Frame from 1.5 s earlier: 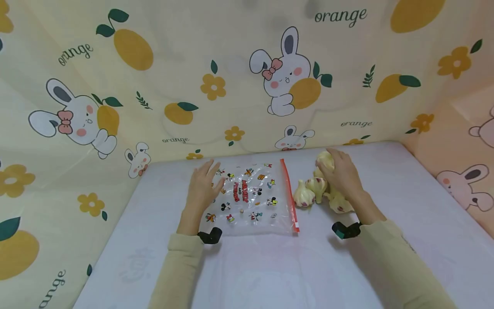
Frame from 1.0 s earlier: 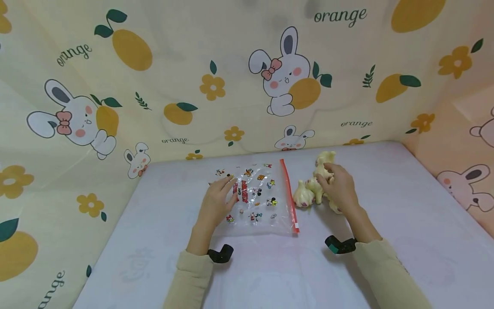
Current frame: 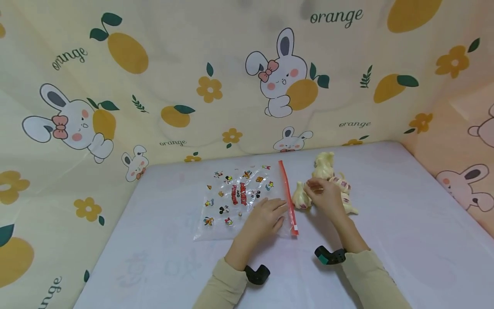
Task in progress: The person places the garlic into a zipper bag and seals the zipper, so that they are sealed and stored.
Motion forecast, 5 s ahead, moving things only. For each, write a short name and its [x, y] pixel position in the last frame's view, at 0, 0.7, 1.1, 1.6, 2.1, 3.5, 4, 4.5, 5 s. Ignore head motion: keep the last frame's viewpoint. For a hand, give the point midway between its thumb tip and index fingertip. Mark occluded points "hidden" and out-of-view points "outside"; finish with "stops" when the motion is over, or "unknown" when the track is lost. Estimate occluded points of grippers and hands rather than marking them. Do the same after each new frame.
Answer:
left hand: [291, 211] [297, 219] [293, 217] [290, 212] [289, 207] [278, 197] [266, 191] [254, 184] [249, 183]
right hand: [311, 185] [309, 185] [307, 185] [303, 189] [293, 197] [287, 201] [288, 201] [291, 201] [290, 196]

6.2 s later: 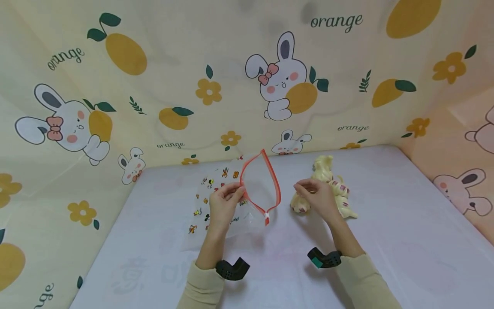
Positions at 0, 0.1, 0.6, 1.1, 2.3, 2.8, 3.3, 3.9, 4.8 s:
garlic bulb: [299, 203] [299, 203] [299, 203] [299, 203] [300, 201] [300, 201] [299, 201] [299, 196] [292, 188]
right hand: [300, 186] [302, 184] [304, 182] [303, 184] [303, 187] [303, 188] [303, 187] [307, 183] [308, 179]

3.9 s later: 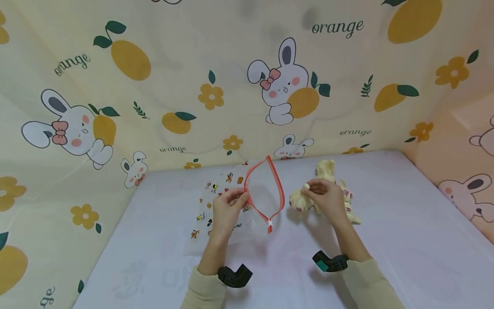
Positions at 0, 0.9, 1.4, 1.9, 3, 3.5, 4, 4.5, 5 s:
garlic bulb: [299, 201] [297, 194] [297, 189] [295, 187] [283, 190] [276, 196] [271, 199] hidden hidden
right hand: [309, 188] [310, 183] [314, 181] [314, 181] [301, 185] [293, 190] [288, 193] [288, 195] [304, 191]

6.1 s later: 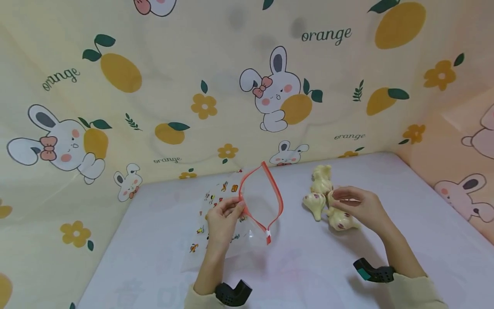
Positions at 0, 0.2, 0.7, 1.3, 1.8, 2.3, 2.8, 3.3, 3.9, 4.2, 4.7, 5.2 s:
garlic bulb: [340, 219] [340, 219] [340, 219] [339, 218] [340, 218] [340, 220] [338, 219] [330, 214] [316, 209] [310, 207] [302, 201] [301, 197]
right hand: [336, 199] [347, 200] [354, 205] [347, 211] [344, 215] [344, 217] [343, 217] [337, 212] [324, 205] [319, 202] [311, 198] [310, 194]

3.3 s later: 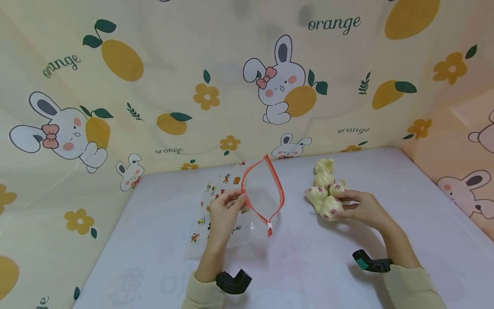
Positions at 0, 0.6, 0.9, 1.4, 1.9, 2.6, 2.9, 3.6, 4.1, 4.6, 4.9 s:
garlic bulb: [331, 208] [317, 202] [312, 199] [304, 193] [303, 189] [298, 188] [295, 188] [289, 190] [285, 191] [280, 193] [272, 203]
right hand: [337, 205] [325, 199] [320, 196] [313, 191] [311, 187] [306, 185] [303, 185] [297, 188] [293, 188] [288, 191] [287, 192]

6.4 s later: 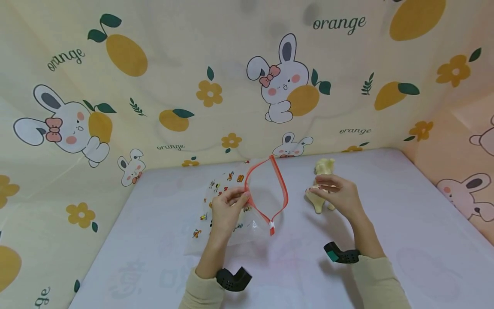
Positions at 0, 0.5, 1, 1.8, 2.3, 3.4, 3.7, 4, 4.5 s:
right hand: [318, 184] [329, 183] [338, 181] [346, 182] [346, 185] [345, 188] [346, 187] [347, 185] [347, 181]

